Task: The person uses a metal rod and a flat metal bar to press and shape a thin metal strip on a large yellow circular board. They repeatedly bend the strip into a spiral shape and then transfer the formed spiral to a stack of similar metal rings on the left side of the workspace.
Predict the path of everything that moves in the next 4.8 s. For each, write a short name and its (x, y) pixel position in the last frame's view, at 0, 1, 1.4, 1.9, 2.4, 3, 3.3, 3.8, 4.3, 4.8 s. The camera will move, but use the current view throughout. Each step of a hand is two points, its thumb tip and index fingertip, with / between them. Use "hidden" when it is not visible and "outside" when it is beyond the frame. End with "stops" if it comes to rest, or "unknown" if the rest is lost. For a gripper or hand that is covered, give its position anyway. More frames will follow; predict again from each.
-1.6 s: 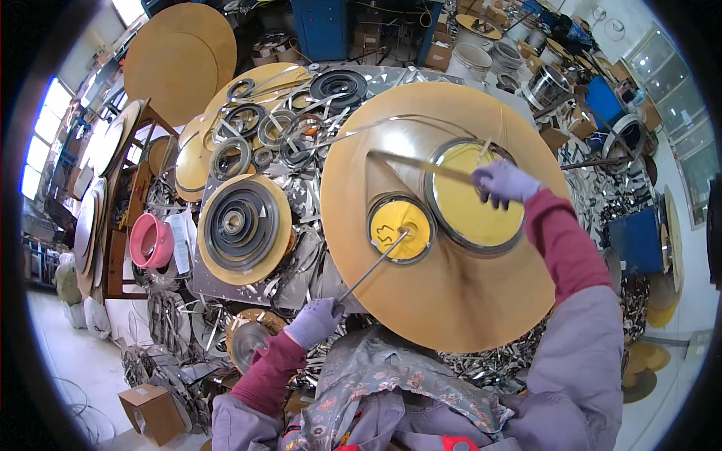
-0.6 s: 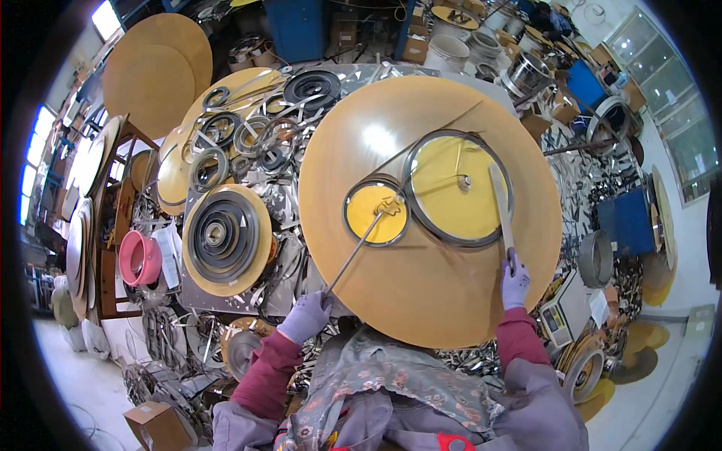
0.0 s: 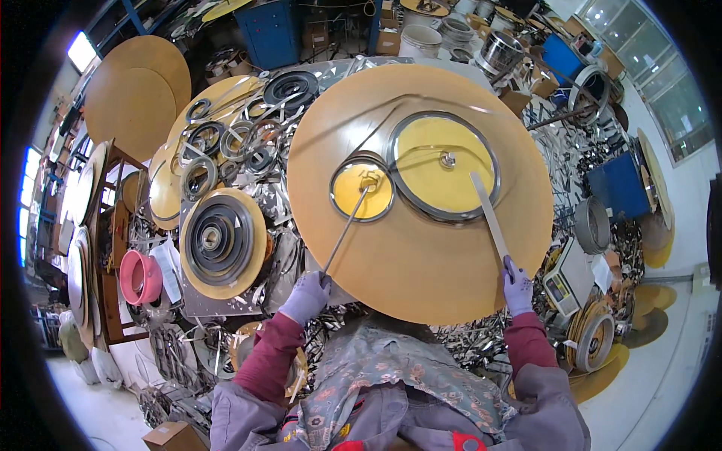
thin metal rod: (343, 233) (329, 238) (324, 249) (337, 244) (338, 251) (342, 245) (350, 239) (377, 245) (379, 247) (354, 267)
flat metal bar: (491, 220) (508, 137) (503, 160) (433, 64) (585, 87) (335, 169) (528, 34) (192, 163) (242, 184) (520, 128)
small yellow disc marked 153, wound with metal strip: (362, 189) (340, 191) (336, 199) (341, 194) (335, 201) (339, 196) (345, 190) (362, 199) (366, 201) (347, 221)
left hand: (329, 280)/(322, 283) (337, 292)/(333, 299) (332, 303)/(325, 311) (348, 300)/(342, 306) (354, 298)/(352, 306) (359, 295)/(357, 300) (362, 289)/(362, 292) (384, 295)/(378, 299) (379, 295)/(376, 303) (370, 310)/(370, 318)
right hand: (507, 277)/(509, 259) (525, 173)/(521, 167) (522, 191)/(519, 181) (397, 82)/(390, 84) (558, 119)/(559, 113) (386, 162)/(369, 148) (549, 66)/(548, 58) (243, 165)/(237, 154) (270, 163)/(262, 164) (536, 144)/(537, 145)

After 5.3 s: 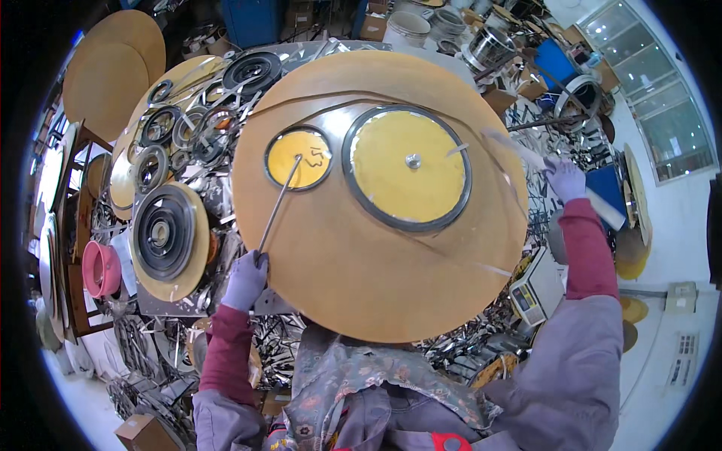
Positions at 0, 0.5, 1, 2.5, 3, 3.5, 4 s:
thin metal rod: (278, 206) (273, 252) (299, 264) (290, 243) (291, 244) (292, 245) (298, 254)
flat metal bar: (544, 167) (418, 240) (344, 95) (380, 134) (433, 146) (385, 132) (382, 140)
small yellow disc marked 153, wound with metal strip: (298, 158) (287, 203) (307, 216) (311, 195) (311, 199) (313, 199) (318, 204)
left hand: (266, 257)/(262, 264) (263, 301)/(259, 305) (294, 317)/(288, 320) (279, 295)/(272, 294) (278, 296)/(273, 299) (277, 298)/(271, 301) (281, 303)/(276, 305)
right hand: (548, 171)/(553, 162) (469, 219)/(469, 201) (371, 67)/(370, 55) (399, 182)/(404, 172) (439, 190)/(444, 181) (401, 176)/(406, 166) (404, 188)/(405, 176)

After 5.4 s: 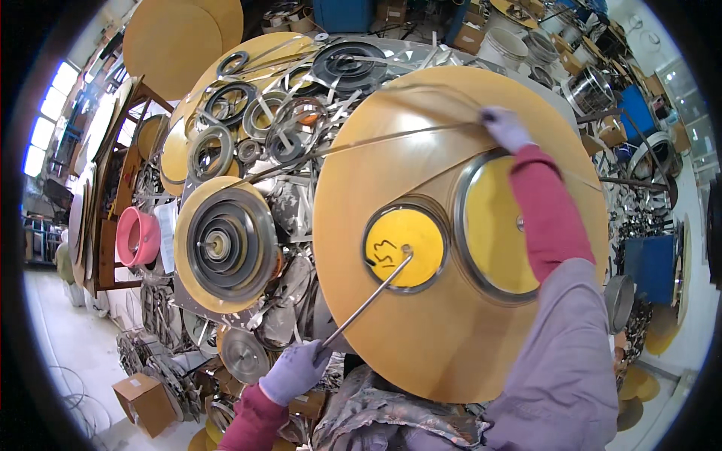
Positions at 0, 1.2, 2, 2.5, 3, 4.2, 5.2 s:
thin metal rod: (365, 302) (362, 283) (374, 309) (381, 308) stops
flat metal bar: (440, 110) (480, 335) (503, 179) (499, 184) (497, 181) (504, 187) (505, 185)
small yellow disc marked 153, wound with metal strip: (404, 247) (407, 242) (417, 267) (423, 265) (416, 257) (418, 260) (419, 262)
left hand: (329, 355)/(322, 353) (325, 327)/(317, 325) (339, 353)/(330, 353) (344, 351)/(334, 351) (341, 346)/(332, 346) stops
right hand: (488, 122)/(482, 114) (487, 404)/(489, 383) (505, 233)/(511, 220) (506, 238)/(511, 223) (507, 236)/(511, 224) (512, 242)/(522, 232) (512, 241)/(522, 230)

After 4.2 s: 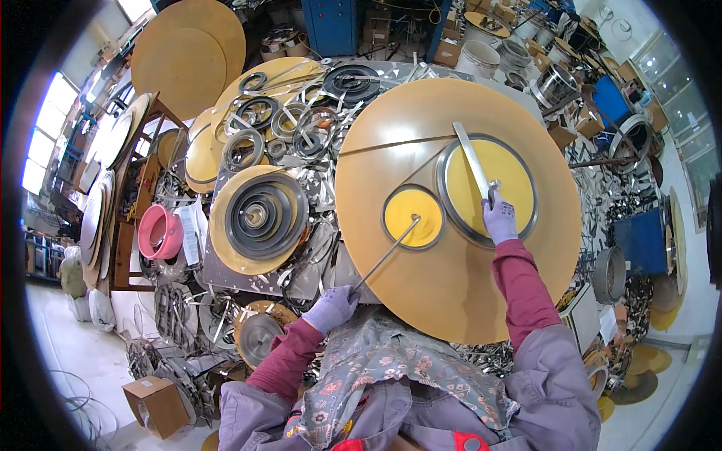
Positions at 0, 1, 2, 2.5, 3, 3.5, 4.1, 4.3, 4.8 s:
thin metal rod: (386, 255) (387, 257) (383, 250) (389, 261) (390, 260) (379, 256) (388, 259) (382, 272) (385, 249)
flat metal bar: (473, 161) (474, 160) (475, 160) (474, 161) (469, 173) (592, 205) (305, 142) (261, 165) (385, 124)
small yellow disc marked 153, wound with metal strip: (413, 218) (414, 219) (404, 211) (414, 223) (417, 222) (406, 216) (406, 216) (414, 187) (406, 204)
right hand: (485, 201)/(493, 194) (486, 202)/(494, 195) (487, 200)/(493, 195) (486, 201)/(493, 195) (486, 216)/(494, 204) (596, 237)/(594, 235) (331, 150)/(327, 143) (274, 164)/(270, 160) (438, 128)/(431, 126)

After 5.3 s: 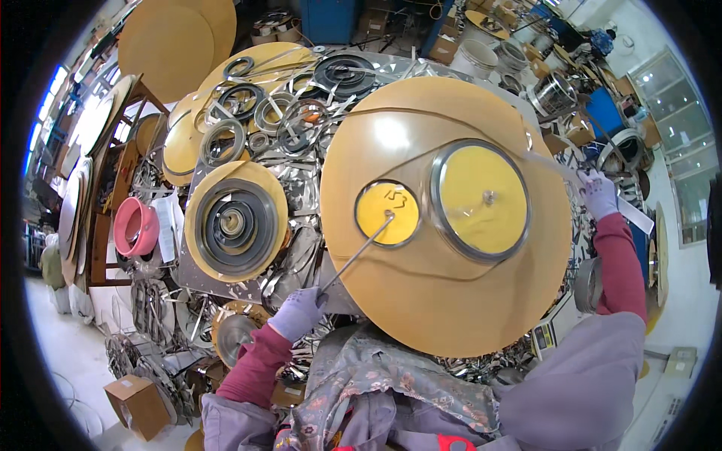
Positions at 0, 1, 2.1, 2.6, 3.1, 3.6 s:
thin metal rod: (357, 255) (354, 287) (370, 261) (370, 263) (358, 263) (356, 251)
flat metal bar: (575, 178) (473, 157) (472, 166) (468, 167) (537, 159) (592, 249)
small yellow disc marked 153, wound with metal strip: (387, 213) (384, 243) (403, 222) (400, 222) (390, 219) (386, 210)
left hand: (326, 299)/(319, 300) (326, 331)/(320, 330) (340, 304)/(333, 306) (341, 307)/(333, 308) (334, 310)/(326, 312) (331, 302)/(323, 300)
right hand: (583, 192)/(584, 176) (499, 207)/(499, 196) (482, 210)/(486, 203) (486, 209)/(486, 202) (561, 181)/(562, 183) (602, 266)/(608, 265)

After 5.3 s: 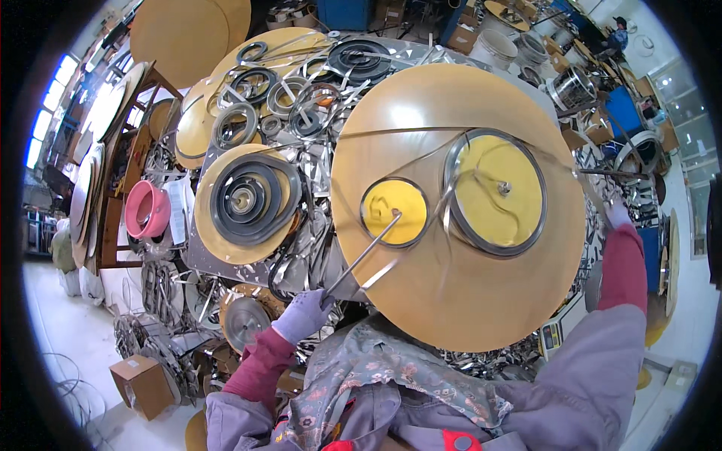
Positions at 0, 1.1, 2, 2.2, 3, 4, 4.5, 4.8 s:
thin metal rod: (361, 256) (362, 257) (380, 258) (381, 238) (367, 262) (366, 247) stops
flat metal bar: (593, 197) (595, 240) (479, 157) (479, 156) (480, 206) (502, 245) (531, 230) (547, 221)
small yellow disc marked 153, wound with metal strip: (394, 212) (398, 214) (408, 214) (408, 196) (396, 221) (393, 202) (399, 197) (391, 198)
left hand: (328, 305)/(319, 308) (334, 302)/(328, 301) (351, 301)/(346, 299) (353, 287)/(347, 286) (339, 311)/(330, 313) (345, 298)/(335, 305) (344, 292)/(334, 297) (349, 298)/(341, 300)
right hand: (591, 202)/(596, 205) (603, 253)/(603, 237) (487, 200)/(491, 189) (485, 196)/(489, 186) (528, 232)/(520, 232) (547, 294)/(539, 294) (626, 342)/(630, 336) (548, 263)/(553, 239)

